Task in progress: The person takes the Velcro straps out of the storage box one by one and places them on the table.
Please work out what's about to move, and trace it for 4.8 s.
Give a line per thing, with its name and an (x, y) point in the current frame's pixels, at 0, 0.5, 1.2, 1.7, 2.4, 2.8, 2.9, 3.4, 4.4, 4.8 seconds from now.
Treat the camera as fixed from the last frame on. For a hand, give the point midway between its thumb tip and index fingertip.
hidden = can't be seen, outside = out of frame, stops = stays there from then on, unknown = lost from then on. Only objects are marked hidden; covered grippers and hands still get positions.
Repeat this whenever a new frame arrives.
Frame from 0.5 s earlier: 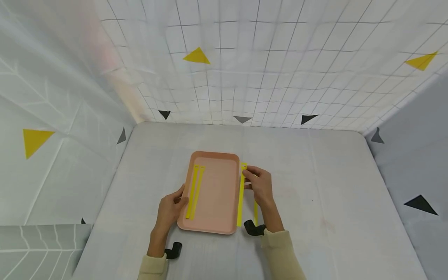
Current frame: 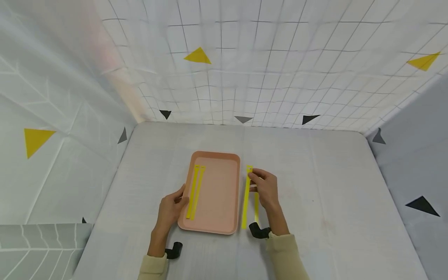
yellow Velcro strap: (246, 198) (253, 201) (258, 205) (263, 206) (265, 207) stops
right hand: (254, 171) (261, 175) (267, 178) (270, 180) stops

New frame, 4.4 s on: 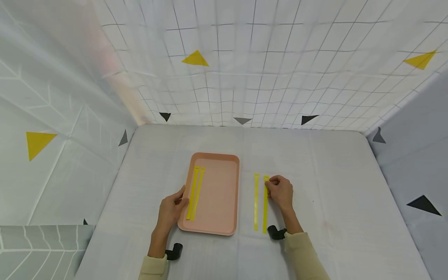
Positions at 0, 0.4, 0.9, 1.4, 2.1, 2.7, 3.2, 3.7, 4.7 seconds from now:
right hand: (272, 182) (273, 182) (274, 180) (275, 177) (274, 175) (270, 172) (266, 172) (264, 172) (259, 171)

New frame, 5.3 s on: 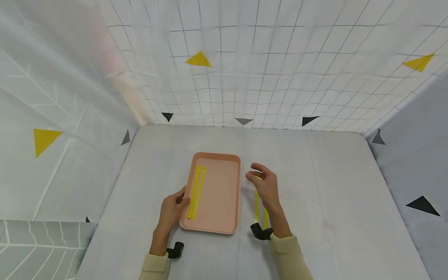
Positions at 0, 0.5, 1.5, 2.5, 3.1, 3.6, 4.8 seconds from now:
right hand: (253, 169) (247, 167) (243, 167) (237, 167) (233, 167) (228, 167) (214, 168)

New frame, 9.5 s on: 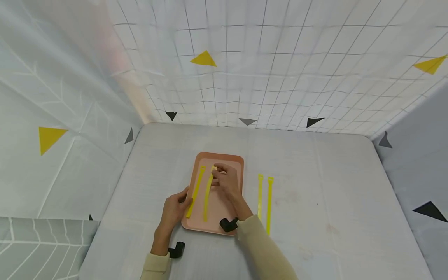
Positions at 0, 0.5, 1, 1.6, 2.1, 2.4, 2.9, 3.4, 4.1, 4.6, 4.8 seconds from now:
yellow Velcro strap: (208, 194) (209, 190) (215, 189) (220, 193) (225, 194) (230, 194) (235, 194) (239, 195) (248, 198) (260, 200) (262, 201)
right hand: (218, 168) (219, 166) (222, 165) (226, 166) (230, 166) (234, 166) (240, 166) (245, 167) (254, 170) (266, 173) (268, 174)

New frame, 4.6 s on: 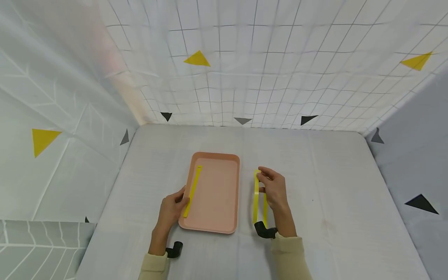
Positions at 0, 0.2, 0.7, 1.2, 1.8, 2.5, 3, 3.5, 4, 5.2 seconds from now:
yellow Velcro strap: (256, 198) (258, 199) (263, 201) (268, 203) (274, 205) stops
right hand: (262, 171) (263, 172) (268, 174) (274, 177) (280, 180) (281, 177) (280, 177) (281, 176) (283, 176) (283, 171)

